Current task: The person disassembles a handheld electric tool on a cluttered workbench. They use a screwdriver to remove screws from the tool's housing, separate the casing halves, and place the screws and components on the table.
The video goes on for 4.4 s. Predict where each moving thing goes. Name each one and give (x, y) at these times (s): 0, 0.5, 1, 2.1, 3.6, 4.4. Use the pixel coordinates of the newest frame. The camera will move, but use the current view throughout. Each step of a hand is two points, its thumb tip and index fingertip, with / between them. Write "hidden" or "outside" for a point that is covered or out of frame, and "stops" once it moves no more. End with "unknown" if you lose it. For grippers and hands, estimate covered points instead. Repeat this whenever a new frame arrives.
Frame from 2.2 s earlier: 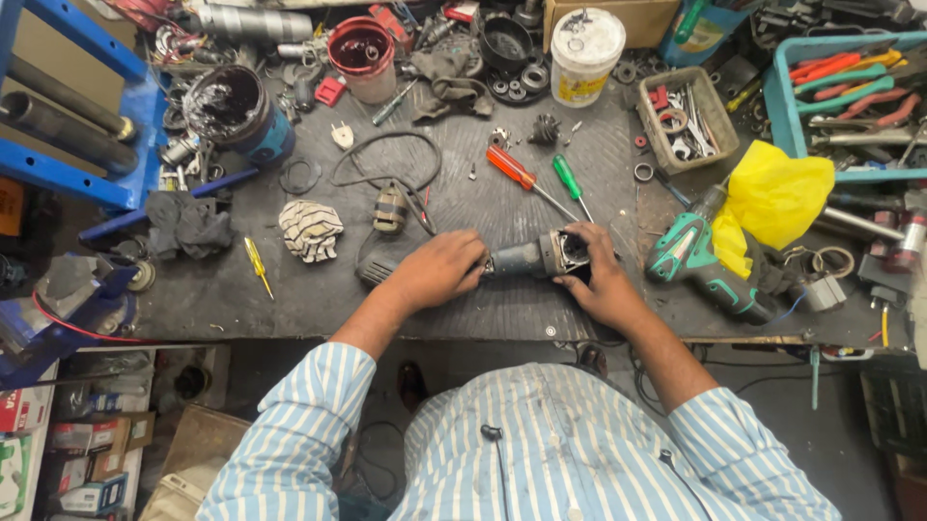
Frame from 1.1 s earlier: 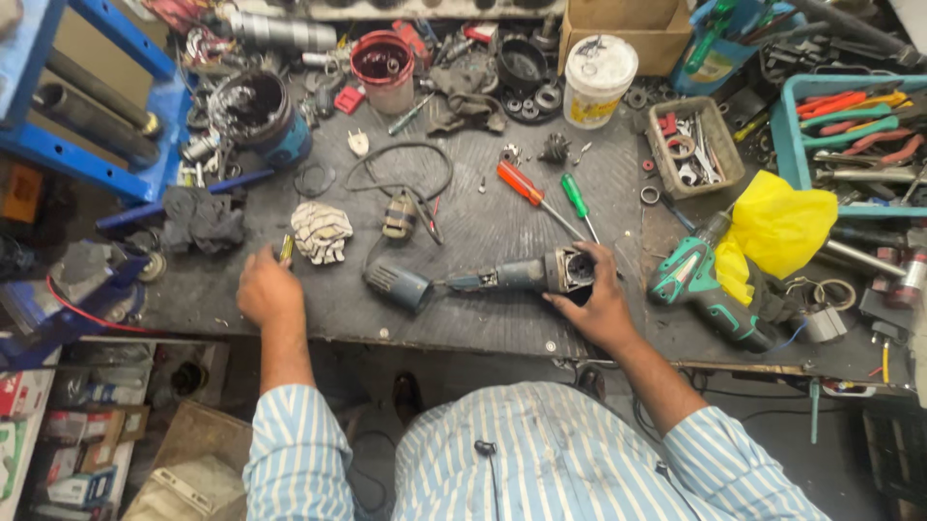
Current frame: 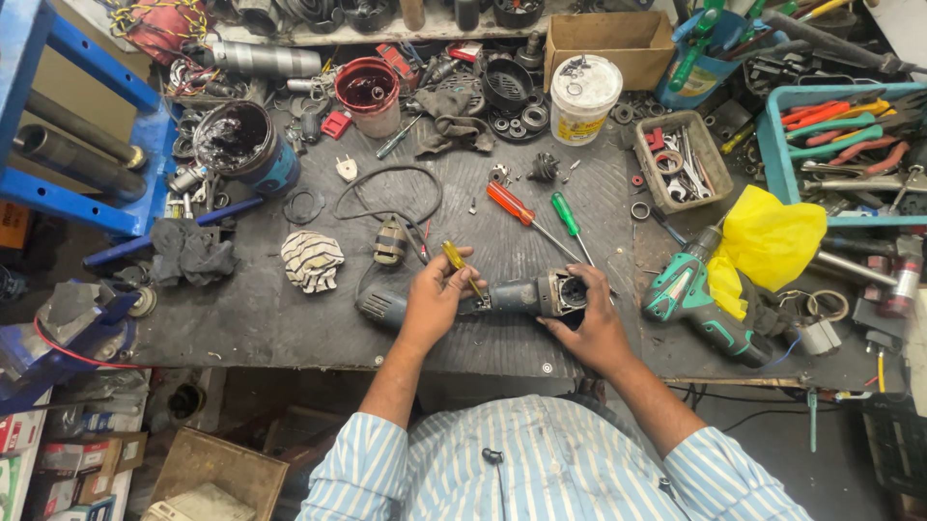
angle grinder: (510, 297) (510, 292) (514, 298) (496, 298) (502, 300) (503, 316)
small yellow screwdriver: (459, 266) (465, 255) (466, 273) (455, 298) (447, 294) (360, 216)
left hand: (467, 269)/(471, 252) (469, 261)/(474, 254) (474, 283)/(475, 274) (443, 299)/(446, 291) (452, 311)/(445, 284) (372, 241)/(347, 205)
right hand: (542, 322)/(574, 267) (541, 317)/(573, 263) (543, 322)/(576, 267) (521, 314)/(511, 268) (544, 328)/(542, 287) (544, 346)/(591, 300)

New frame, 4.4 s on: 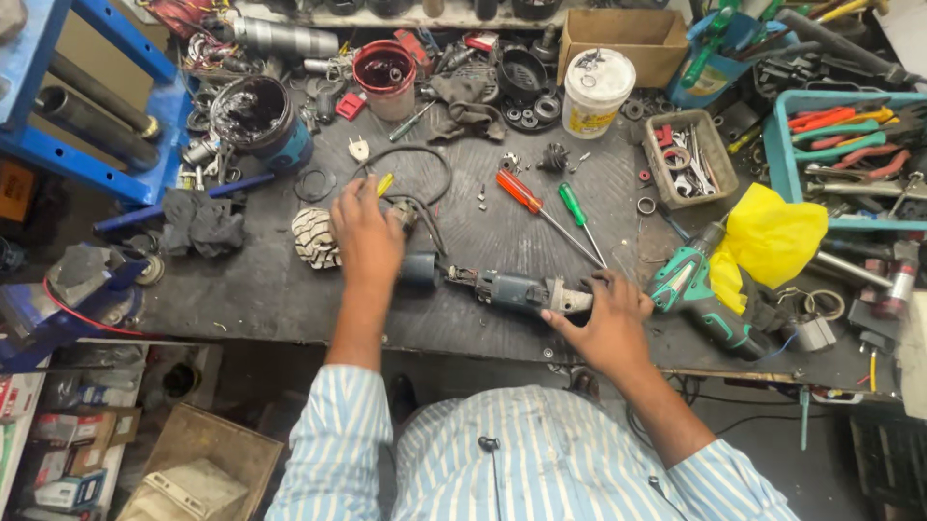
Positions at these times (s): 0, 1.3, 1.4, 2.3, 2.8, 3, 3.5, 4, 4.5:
angle grinder: (510, 291) (484, 286) (487, 286) (477, 286) (481, 284) (483, 279) stops
small yellow screwdriver: (382, 187) (350, 176) stops
long orange-handled screwdriver: (540, 211) (540, 211) (540, 211) (698, 277) (617, 355) (611, 349) (617, 344) (620, 346) (612, 344)
left hand: (393, 211)/(372, 175) (528, 336)/(518, 262) (536, 331)/(525, 261) (517, 327)/(517, 269) (515, 331)/(520, 253) (524, 322)/(526, 251) (527, 317)/(525, 249) (526, 316)/(527, 252) (512, 316)/(529, 256)
right hand: (547, 319)/(593, 278) (619, 277)/(630, 254) (609, 266)/(617, 247) (691, 334)/(632, 343) (650, 382)/(646, 362) (646, 374)/(648, 352) (649, 367)/(648, 345) (651, 371)/(652, 351) (644, 357)/(640, 373)

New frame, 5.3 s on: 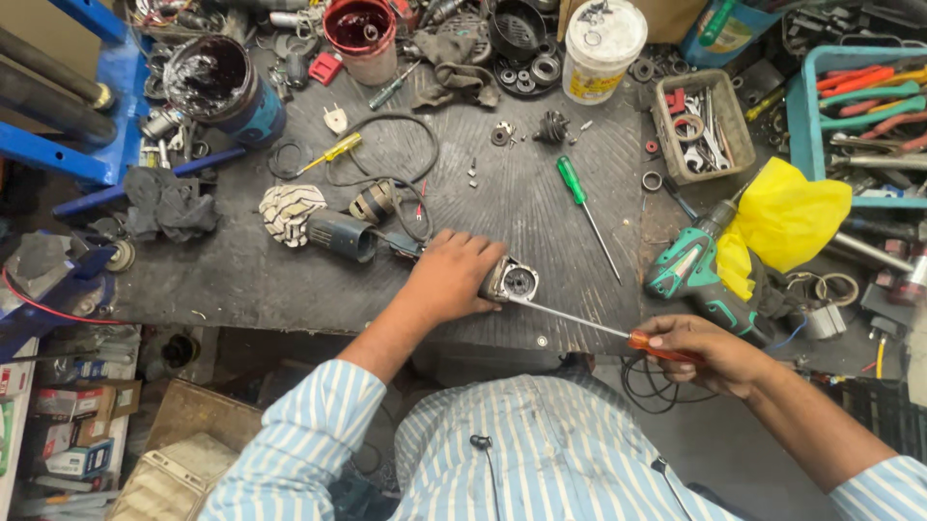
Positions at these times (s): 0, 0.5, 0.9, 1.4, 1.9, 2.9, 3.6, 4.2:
angle grinder: (468, 269) (470, 244) (473, 240) (468, 243) (470, 260) (480, 276) (455, 294) (436, 291)
long orange-handled screwdriver: (608, 330) (605, 306) (599, 314) (599, 295) (606, 318) (623, 342) (596, 348) (568, 370)
left hand: (493, 311)/(501, 248) (496, 278)/(504, 227) (494, 278)/(502, 227) (492, 280)/(496, 232) (500, 300)/(503, 246) (518, 321)/(515, 238) (487, 329)/(482, 264) (464, 330)/(462, 271)
right hand: (654, 342)/(637, 342) (635, 320)/(620, 332) (626, 330)/(616, 330) (622, 317)/(622, 292) (643, 339)/(645, 311) (649, 364)/(658, 339) (643, 344)/(628, 363) (602, 400)/(610, 366)

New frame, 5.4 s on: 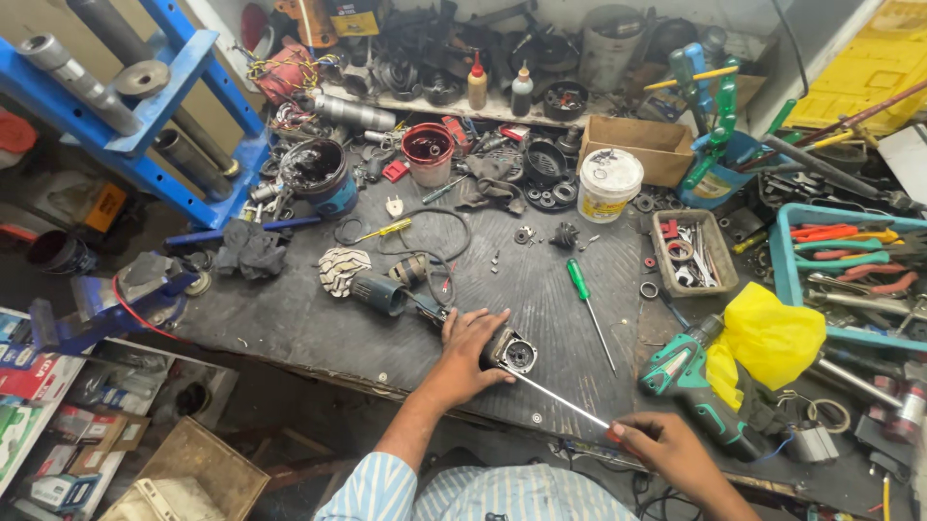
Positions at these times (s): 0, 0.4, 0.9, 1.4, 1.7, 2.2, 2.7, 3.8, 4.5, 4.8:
left hand: (511, 383)/(506, 312) (514, 385)/(507, 314) (515, 385)/(506, 313) (514, 382)/(501, 307) (512, 383)/(501, 309) (510, 377)/(488, 295) (504, 376)/(461, 329) (489, 370)/(496, 315) stops
right hand: (620, 432)/(613, 436) (615, 442)/(607, 440) (614, 445)/(605, 445) (615, 443)/(603, 448) (617, 436)/(604, 453) (602, 435)/(603, 418) (642, 423)/(622, 424) (610, 450)/(611, 425) (603, 439)/(619, 405) (613, 427)/(616, 404)

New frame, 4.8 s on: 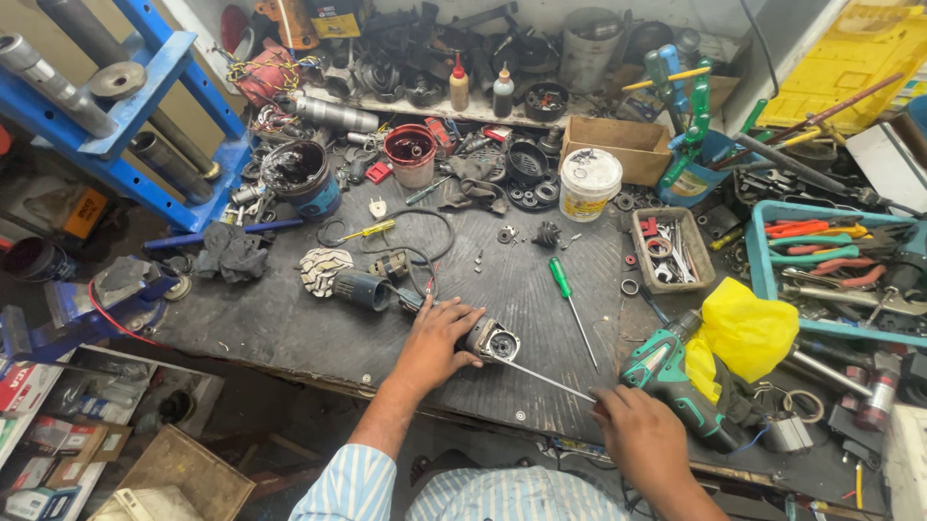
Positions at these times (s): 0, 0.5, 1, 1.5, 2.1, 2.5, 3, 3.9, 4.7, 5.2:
angle grinder: (458, 326) (457, 329) (455, 331) (450, 330) (415, 322) (410, 320) (399, 326) (438, 329) stops
long orange-handled screwdriver: (582, 395) (574, 406) (575, 407) (564, 399) (523, 389) (508, 380) (490, 397) (571, 386) stops
left hand: (478, 364)/(481, 309) (479, 368)/(479, 312) (477, 371)/(476, 315) (467, 368)/(467, 312) (428, 360)/(430, 303) (418, 356)/(420, 300) (414, 357)/(427, 317) (454, 361)/(462, 350) (468, 365)/(470, 346) (471, 357)/(469, 347)
right hand: (595, 415)/(597, 393) (576, 418)/(580, 406) (578, 418)/(580, 407) (541, 396)/(552, 391) (497, 385)/(505, 380) (473, 374)/(482, 364) (455, 383)/(468, 372) (526, 366)/(537, 363) (574, 404)/(585, 383) (582, 415)/(597, 389)

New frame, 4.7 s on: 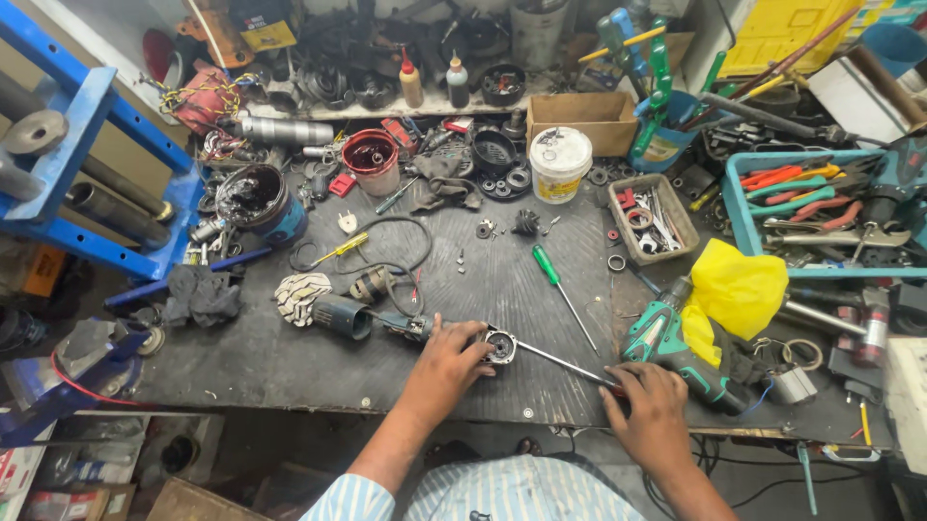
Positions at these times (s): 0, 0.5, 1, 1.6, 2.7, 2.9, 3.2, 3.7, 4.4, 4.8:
angle grinder: (452, 340) (452, 341) (453, 342) (449, 335) (445, 330) (445, 331) (442, 326) (443, 319) (445, 316) (447, 312)
long orange-handled screwdriver: (594, 378) (598, 381) (599, 377) (581, 401) (558, 408) (560, 408) (561, 400) (560, 394) (564, 391) (564, 378)
left hand: (487, 373)/(485, 352) (489, 365)/(485, 355) (482, 284)/(473, 275) (493, 374)/(476, 323) (476, 365)/(477, 315) (468, 373)/(481, 315) (460, 368)/(475, 308) (466, 359)/(473, 299) (468, 357)/(477, 293) (469, 352)/(473, 299)
right hand: (605, 394)/(612, 370) (614, 403)/(625, 374) (622, 408)/(631, 385) (608, 433)/(608, 414) (580, 437)/(583, 413) (584, 431)/(584, 420) (604, 408)/(597, 419) (592, 401)/(597, 412) (599, 403)/(601, 400) (604, 387)/(597, 393)

